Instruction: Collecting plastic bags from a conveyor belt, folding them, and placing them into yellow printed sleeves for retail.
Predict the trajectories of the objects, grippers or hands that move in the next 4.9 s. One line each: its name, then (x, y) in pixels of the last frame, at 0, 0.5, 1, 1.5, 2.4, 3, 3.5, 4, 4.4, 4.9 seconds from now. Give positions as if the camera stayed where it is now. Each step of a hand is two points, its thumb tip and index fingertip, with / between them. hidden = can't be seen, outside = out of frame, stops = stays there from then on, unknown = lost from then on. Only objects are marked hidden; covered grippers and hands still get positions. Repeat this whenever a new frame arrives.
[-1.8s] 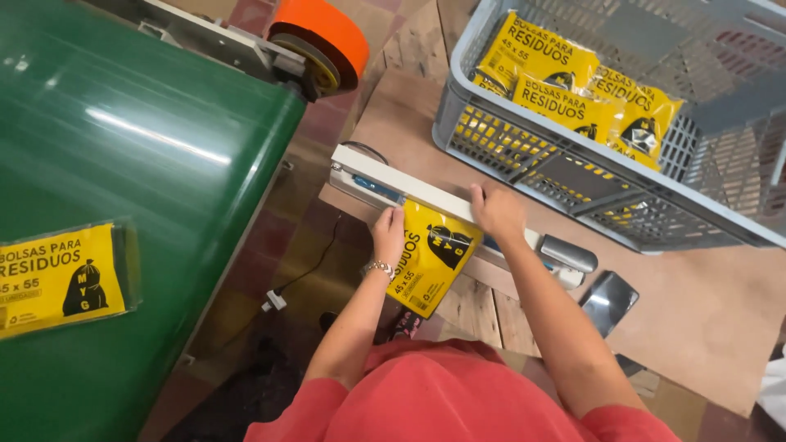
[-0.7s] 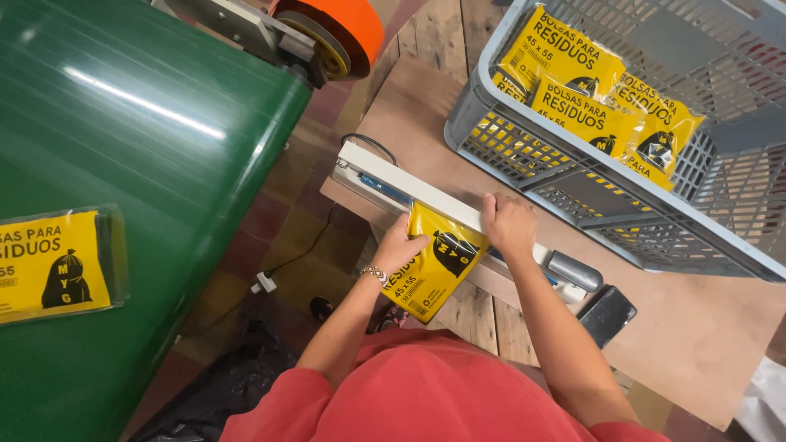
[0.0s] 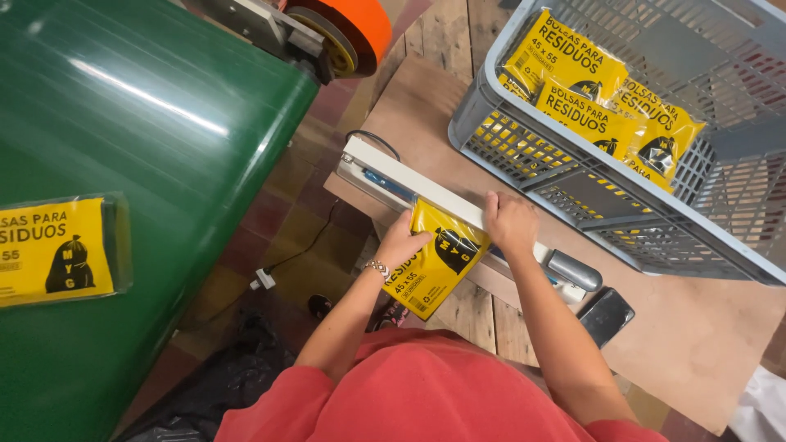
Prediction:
yellow pack of trash bags: (435, 260) (434, 262) (397, 271) (309, 299) (639, 283) (749, 118) (565, 65) stops
yellow pack of trash bags: (52, 252) (52, 252) (52, 252) (52, 252) (30, 269) (186, 262) (271, 289) (372, 322) (428, 319) (418, 288)
yellow pack of trash bags: (587, 122) (587, 122) (587, 122) (587, 122) (587, 122) (587, 122) (587, 122) (526, 119) (533, 103) (533, 103)
left hand: (434, 237)/(424, 226) (439, 243)/(428, 229) (388, 279)/(373, 251) (269, 320)/(256, 294) (82, 213)/(86, 221) (132, 271)/(159, 275) unknown
right hand: (490, 194)/(494, 206) (488, 192)/(489, 200) (393, 269)/(410, 255) (290, 295)/(307, 274) (711, 358)/(763, 306) outside (612, 119)/(630, 130) (546, 153)/(547, 152) (561, 365)/(583, 372) (445, 274)/(454, 265)

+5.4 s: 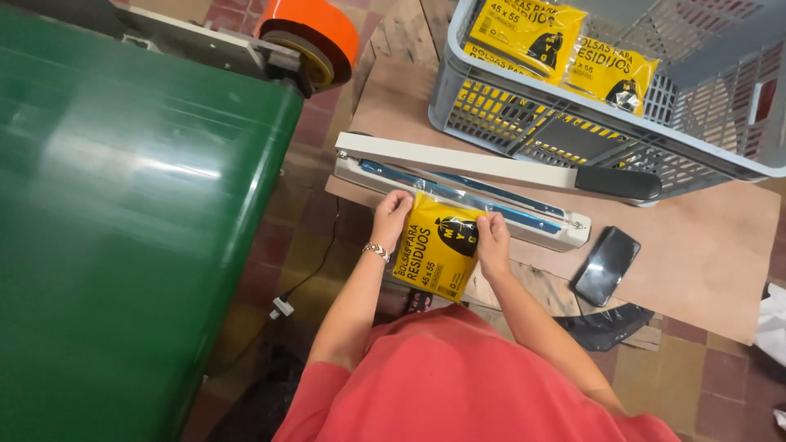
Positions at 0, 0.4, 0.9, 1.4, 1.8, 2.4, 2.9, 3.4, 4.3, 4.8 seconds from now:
yellow pack of trash bags: (440, 248) (443, 238) (441, 230) (440, 225) (439, 222) (439, 221) (438, 226) (445, 233) (556, 202) (699, 59)
white heat sealer with lever arm: (469, 184) (469, 184) (468, 177) (461, 191) (459, 196) (460, 197) (459, 193) (461, 176) (453, 173) (453, 173)
left hand: (412, 200)/(413, 200) (405, 190)/(404, 192) (401, 184)/(399, 187) (400, 181)/(400, 183) (412, 183)/(406, 185) (421, 196)/(408, 187) (422, 195)/(410, 187) (410, 193)/(408, 195) (557, 264)/(524, 251) (348, 280)/(348, 276)
right hand: (485, 216)/(480, 223) (492, 208)/(488, 206) (477, 150)/(495, 148) (480, 162)/(485, 171) (478, 163)/(485, 172) (478, 163)/(485, 174) (475, 162)/(482, 173) (495, 138)/(493, 146) (575, 206)/(566, 192) outside

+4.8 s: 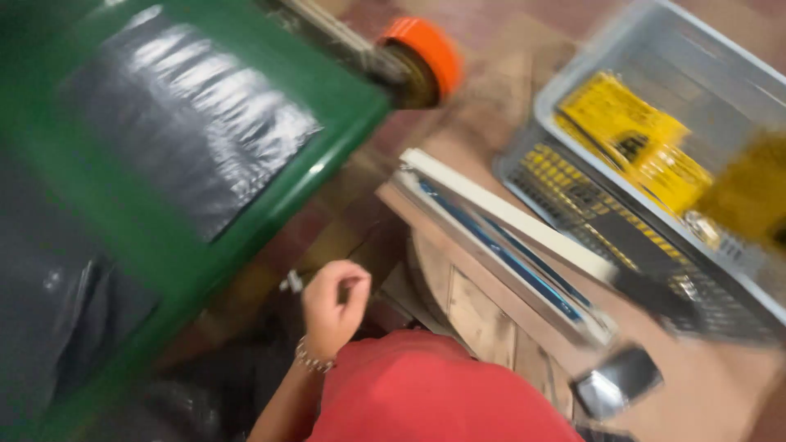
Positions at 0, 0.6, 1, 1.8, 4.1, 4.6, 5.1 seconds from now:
stack of black plastic bags: (55, 295) (55, 295) outside outside outside stops
left hand: (360, 276)/(361, 273) (157, 307)/(137, 303) (93, 334)/(72, 334) (65, 364)/(75, 370) unknown
right hand: outside (360, 185)/(361, 171) (137, 276)/(146, 258) (116, 289)/(130, 274) (150, 206)/(164, 193) unknown

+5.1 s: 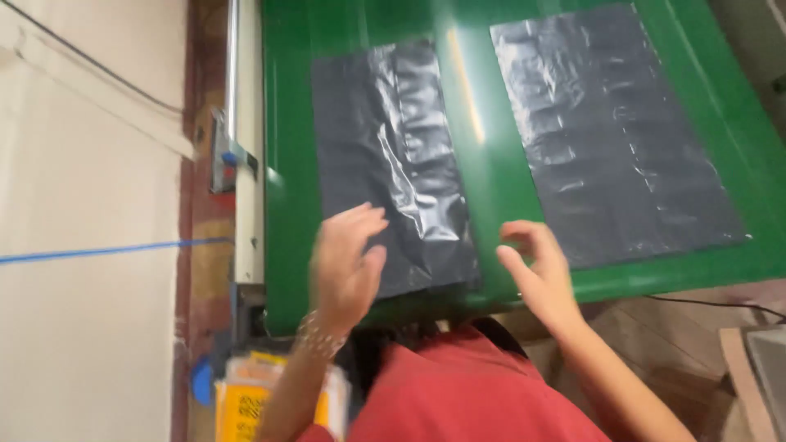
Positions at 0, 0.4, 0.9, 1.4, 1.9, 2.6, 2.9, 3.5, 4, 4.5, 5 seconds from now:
stack of black plastic bags: (393, 169) (393, 169) (377, 181) (379, 184) (402, 183) (407, 161) (404, 164) (406, 197) (408, 199) (409, 223) (420, 226)
left hand: (376, 252)/(378, 235) (430, 250)/(420, 216) (427, 246)/(417, 213) (408, 258)/(417, 222) (357, 296)/(361, 283) (347, 181)/(338, 176) (345, 181)/(335, 178) (325, 184)/(325, 180) (404, 212)/(386, 177) (406, 275)/(398, 273) (384, 212)/(371, 217)
right hand: (508, 252)/(515, 234) (458, 220)/(471, 229) (431, 232)/(461, 223) (435, 226)/(448, 219) (471, 247)/(469, 207) (429, 101)/(433, 65) (423, 104)/(431, 89) (470, 216)/(456, 207) (402, 203)/(412, 165) (408, 279)/(395, 259) (490, 236)/(485, 232)

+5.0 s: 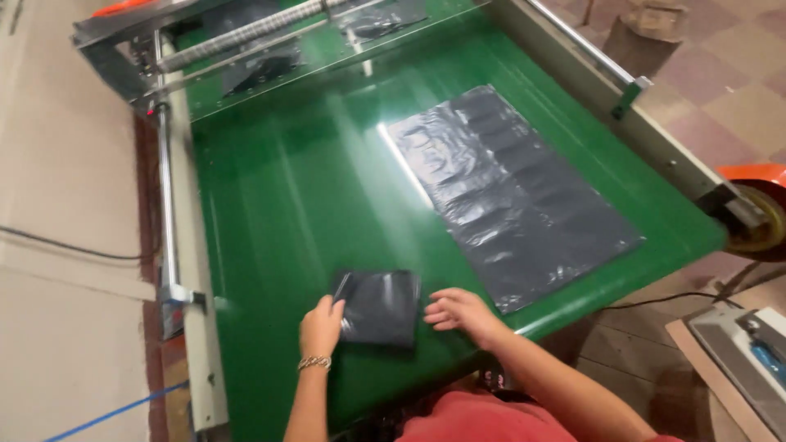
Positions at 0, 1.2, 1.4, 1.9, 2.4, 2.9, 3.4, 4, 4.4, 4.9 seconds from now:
stack of black plastic bags: (378, 307) (355, 317) stops
stack of black plastic bags: (510, 196) (492, 208) (498, 206) (495, 199) (492, 202) (489, 198) (489, 202) (498, 198) (496, 215) (478, 228)
left hand: (341, 304)/(332, 312) (576, 246)/(545, 208) (577, 308)/(556, 263) (572, 296)/(545, 261) (509, 283)/(516, 280) (521, 286)/(518, 288) (522, 282)/(524, 287) (540, 305)/(521, 285) (502, 280)/(496, 276) (452, 234)/(445, 226)
right hand: (443, 298)/(438, 295) (595, 243)/(612, 223) (593, 236)/(611, 228) (593, 223)/(591, 208) (600, 224)/(605, 204) (598, 247)/(602, 214) (596, 246)/(628, 227) (593, 215)/(596, 205) (607, 209)/(596, 213) (500, 163)/(529, 145)

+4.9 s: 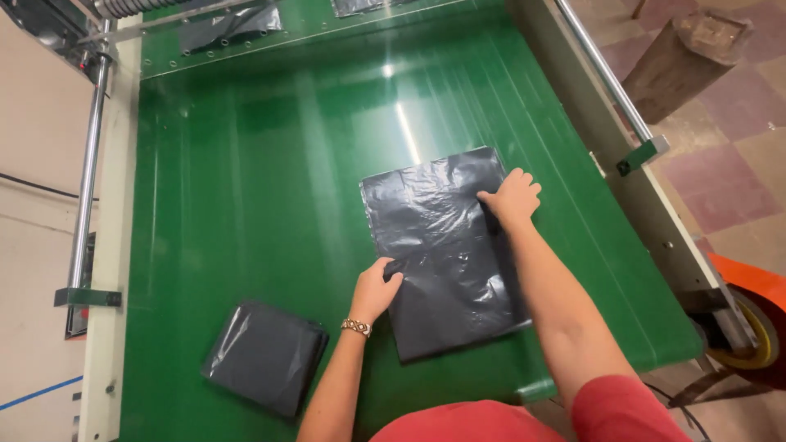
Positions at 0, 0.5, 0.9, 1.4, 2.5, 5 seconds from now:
stack of black plastic bags: (448, 252) (451, 249) (456, 259) (440, 254) (475, 284) (404, 315)
left hand: (400, 276)/(397, 263) (393, 269)/(392, 264) (375, 270)/(378, 264) (414, 300)/(411, 295) (465, 293)/(455, 264) outside
right hand: (478, 196)/(515, 183) (476, 174)/(480, 165) (554, 288)/(547, 277) (467, 195)/(499, 181) (434, 280)/(432, 252) unknown

